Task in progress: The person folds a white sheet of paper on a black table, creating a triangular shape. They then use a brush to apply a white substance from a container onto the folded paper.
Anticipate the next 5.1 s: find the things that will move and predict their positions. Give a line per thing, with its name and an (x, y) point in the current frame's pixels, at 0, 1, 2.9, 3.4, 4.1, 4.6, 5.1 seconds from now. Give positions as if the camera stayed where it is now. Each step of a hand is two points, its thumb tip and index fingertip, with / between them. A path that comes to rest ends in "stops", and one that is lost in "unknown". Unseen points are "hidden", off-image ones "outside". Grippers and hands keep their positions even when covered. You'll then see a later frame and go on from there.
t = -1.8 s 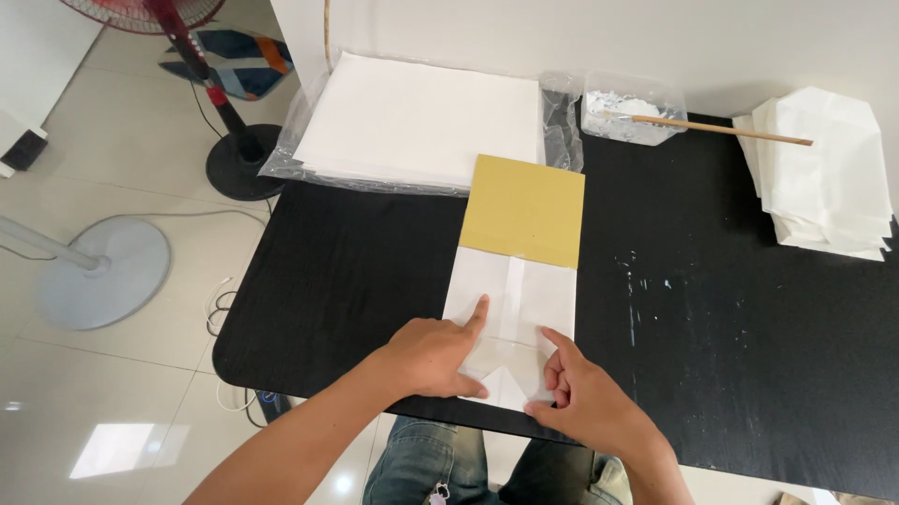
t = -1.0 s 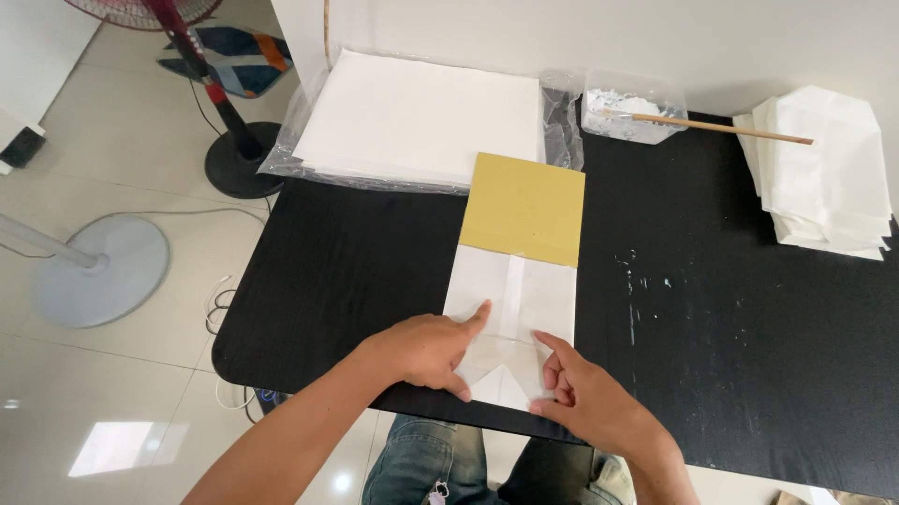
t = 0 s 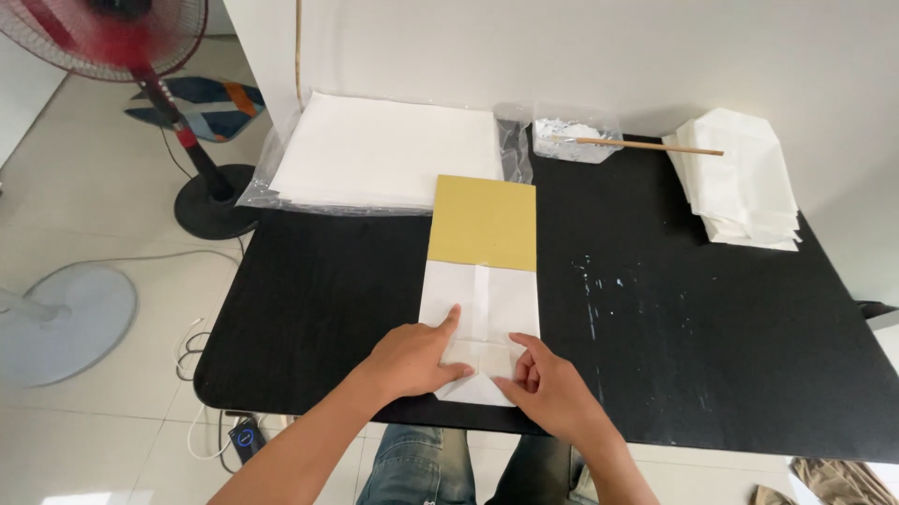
folded white paper bag: (479, 331) (490, 315) hidden hidden (498, 280) (494, 290) (487, 317)
wooden-handled brush: (639, 144) (639, 144) (625, 108) (618, 107) (657, 105) (693, 83) (688, 246)
left hand: (473, 372)/(459, 305) (485, 358)/(459, 323) unknown
right hand: (497, 381)/(509, 338) (674, 137)/(723, 166) (632, 105)/(623, 107) (622, 106)/(613, 104) (668, 102)/(657, 102) (728, 66)/(699, 89) (700, 227)/(670, 250)

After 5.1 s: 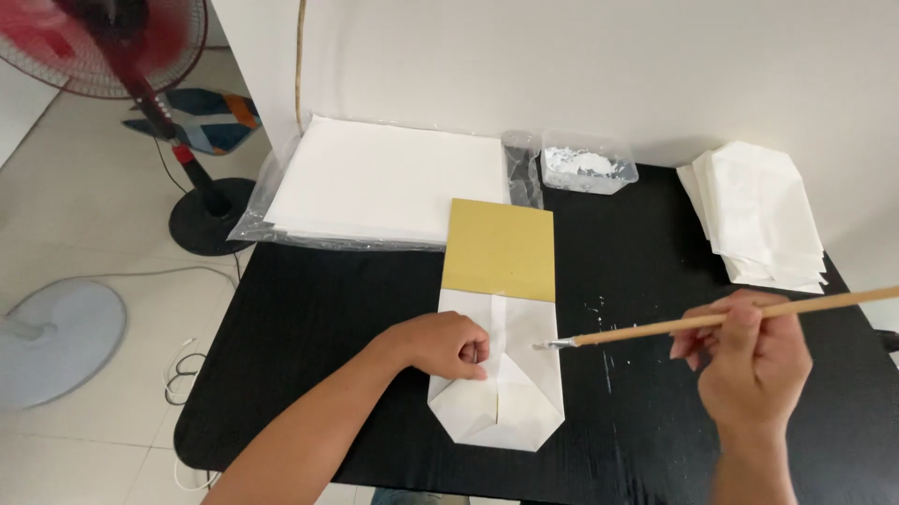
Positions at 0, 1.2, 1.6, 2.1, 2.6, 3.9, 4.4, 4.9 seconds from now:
wooden-handled brush: (730, 317) (640, 342) (627, 346) (647, 349) (641, 362) (660, 404) (683, 427) (671, 432)
right hand: (744, 298)/(708, 318) (621, 337)/(618, 339) (610, 341)/(608, 344) (633, 344)/(628, 343) (638, 344)/(629, 361) (653, 382)/(645, 400) (677, 396)/(671, 414) (662, 404)/(656, 418)

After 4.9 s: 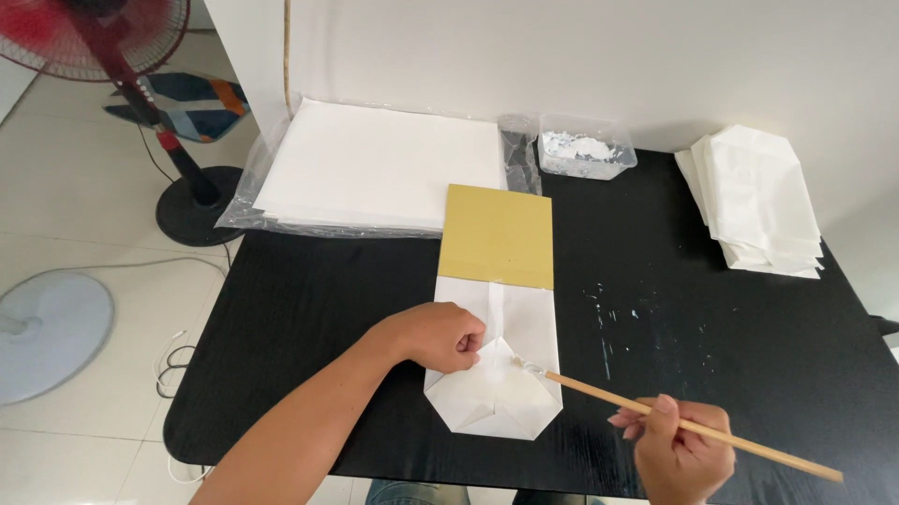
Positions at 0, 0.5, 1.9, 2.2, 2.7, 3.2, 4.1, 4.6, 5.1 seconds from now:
wooden-handled brush: (671, 417) (657, 406) (637, 341) (621, 341) (693, 357) (620, 394) (635, 395) (634, 404) (625, 405)
left hand: (474, 359)/(464, 359) (472, 357)/(464, 357) (473, 374)/(458, 360) (473, 375)/(460, 362) (457, 392)/(461, 364) stops
right hand: (663, 388)/(656, 403) (645, 381)/(642, 390) (605, 323)/(614, 336) (588, 326)/(600, 343) (693, 336)/(669, 353) (615, 385)/(611, 390) (622, 383)/(614, 383) (624, 389)/(614, 393) (621, 387)/(587, 409)

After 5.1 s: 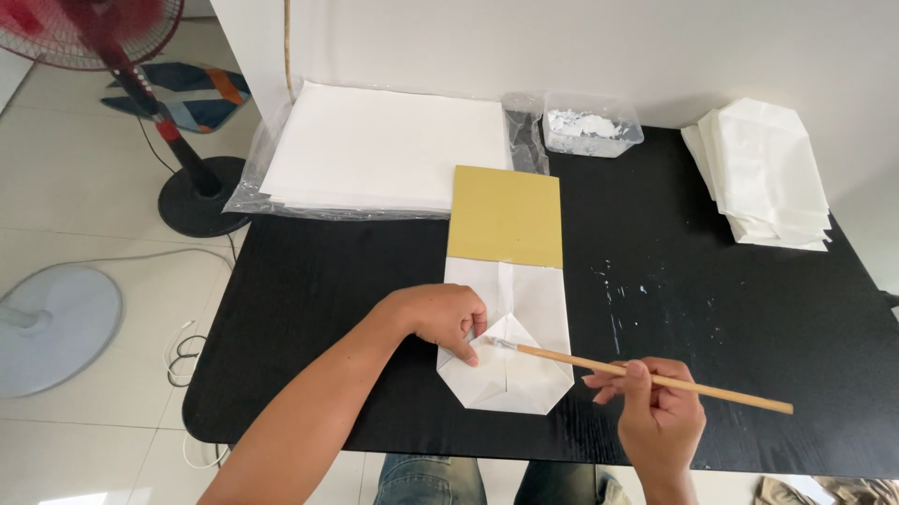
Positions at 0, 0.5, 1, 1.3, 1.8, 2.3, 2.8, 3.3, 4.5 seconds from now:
wooden-handled brush: (636, 373) (668, 377) (648, 370) (648, 374) (689, 384) (671, 379) (645, 365) (674, 369) (653, 375)
right hand: (633, 355)/(598, 379) (671, 356)/(643, 379) (649, 354)/(633, 369) (644, 354)/(626, 372) (692, 361)/(662, 387) (673, 360)/(655, 373) (653, 348)/(616, 376) (688, 354)/(659, 374) (663, 361)/(638, 374)

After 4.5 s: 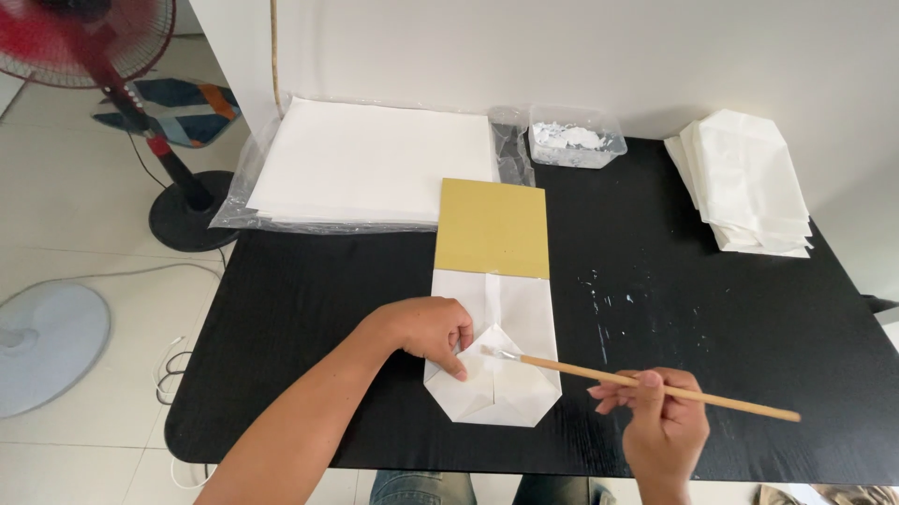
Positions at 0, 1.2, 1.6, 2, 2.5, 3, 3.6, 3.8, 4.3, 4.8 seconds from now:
wooden-handled brush: (639, 383) (632, 373) (678, 382) (633, 366) (638, 364) (634, 380) (645, 384) (666, 391) (640, 379) (671, 383)
right hand: (649, 369)/(625, 383) (641, 358)/(620, 378) (685, 362)/(655, 381) (641, 350)/(610, 378) (652, 350)/(630, 362) (647, 364)/(631, 375) (653, 367)/(626, 388) (673, 372)/(641, 394) (649, 363)/(625, 378) (678, 364)/(651, 379)

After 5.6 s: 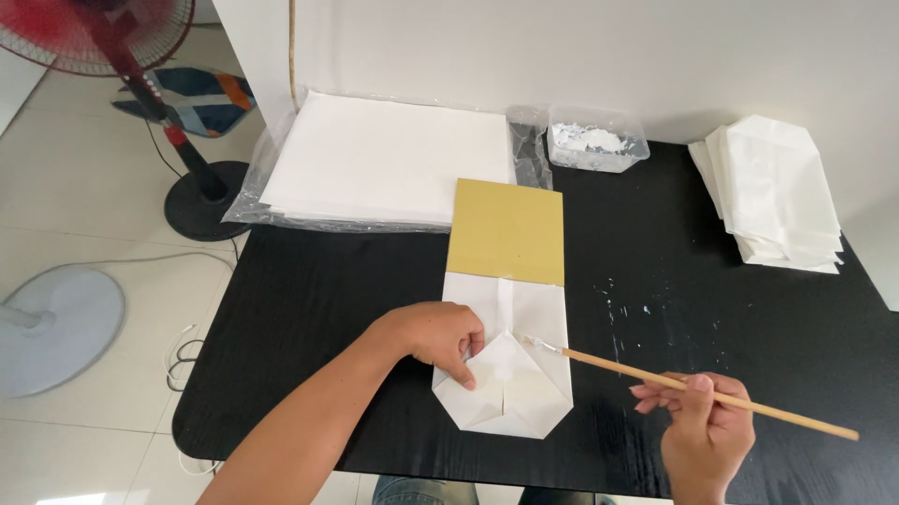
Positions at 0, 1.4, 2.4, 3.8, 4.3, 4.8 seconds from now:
wooden-handled brush: (685, 386) (672, 401) (669, 156) (634, 164) stops
left hand: (469, 389)/(470, 358) (468, 389)/(469, 359) (470, 390)/(471, 357) (471, 392)/(485, 342) (466, 400)/(500, 363) (465, 406)/(513, 386)
right hand: (702, 371)/(677, 385) (680, 382)/(647, 407) (665, 154)/(657, 154) (534, 399)/(517, 382) (535, 411)/(520, 365) (541, 415)/(511, 395)

